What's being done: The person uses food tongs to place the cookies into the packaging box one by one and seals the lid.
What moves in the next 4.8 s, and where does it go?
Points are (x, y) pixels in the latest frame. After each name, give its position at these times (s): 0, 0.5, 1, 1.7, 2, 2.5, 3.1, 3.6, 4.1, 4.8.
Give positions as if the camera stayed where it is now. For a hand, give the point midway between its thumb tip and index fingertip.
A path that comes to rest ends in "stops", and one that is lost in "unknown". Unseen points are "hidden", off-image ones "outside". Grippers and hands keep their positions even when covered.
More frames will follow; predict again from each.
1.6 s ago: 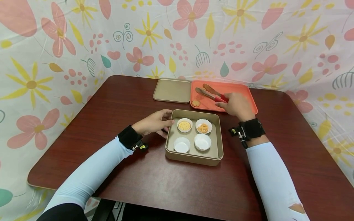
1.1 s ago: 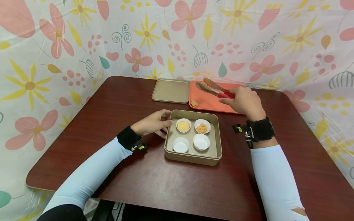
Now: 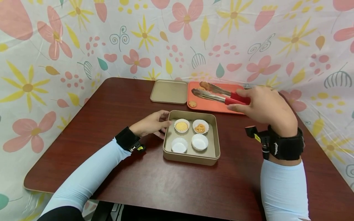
red-handled metal tongs: (226, 98) (226, 109) (228, 120) (225, 133) (224, 135) (222, 137) (224, 134) (222, 126) (216, 103) (211, 98)
golden chocolate chip cookie: (203, 85) (199, 99) (202, 112) (201, 129) (200, 132) (200, 135) (196, 141) stops
right hand: (236, 100) (236, 113) (239, 123) (235, 135) (234, 137) (232, 139) (234, 136) (234, 133) (230, 113) (221, 106)

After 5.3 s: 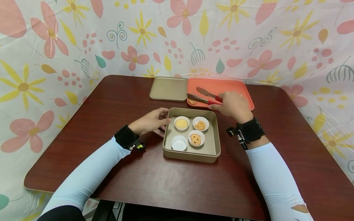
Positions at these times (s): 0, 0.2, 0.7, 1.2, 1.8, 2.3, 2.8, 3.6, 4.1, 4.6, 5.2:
red-handled metal tongs: (211, 99) (210, 101) (211, 102) (211, 103) (211, 103) (212, 102) (217, 94) (213, 97) (211, 108) (209, 122) (206, 131)
brown chocolate chip cookie: (192, 101) (192, 101) (192, 101) (192, 101) (194, 99) (195, 96) (197, 85) (183, 87) (178, 101) (176, 121) (177, 132)
right hand: (221, 107) (221, 108) (221, 109) (221, 110) (219, 107) (220, 105) (225, 100) (222, 103) (224, 117) (219, 126) (215, 134)

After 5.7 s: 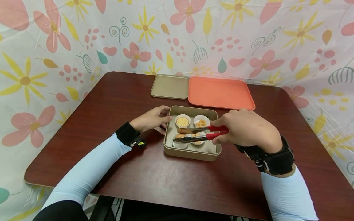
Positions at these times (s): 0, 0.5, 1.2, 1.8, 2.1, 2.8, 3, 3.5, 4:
red-handled metal tongs: (207, 133) (206, 134) (209, 126) (213, 101) (222, 89) (240, 79) (247, 79) (265, 82) (269, 91)
brown chocolate chip cookie: (180, 136) (179, 143) stops
right hand: (216, 136) (216, 136) (220, 130) (227, 112) (232, 97) (249, 91) (254, 88) (270, 91) (275, 99)

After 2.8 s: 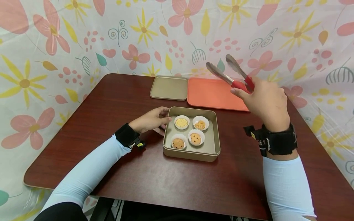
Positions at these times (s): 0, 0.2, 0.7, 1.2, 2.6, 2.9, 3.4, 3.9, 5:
red-handled metal tongs: (237, 79) (245, 79) (262, 82) (267, 92) (265, 105) stops
right hand: (246, 91) (252, 89) (268, 91) (273, 99) (273, 110) (272, 111) (271, 114) (271, 114) (266, 90)

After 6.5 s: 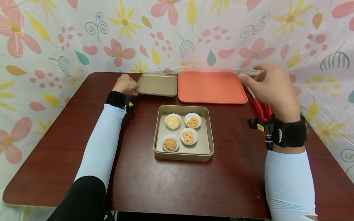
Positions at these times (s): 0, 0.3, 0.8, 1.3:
gold square tin lid: (157, 85) (155, 84) (151, 85) (157, 67)
left hand: (142, 88) (141, 85) (134, 82) (139, 71)
right hand: (253, 71) (247, 73) (237, 77) (224, 82)

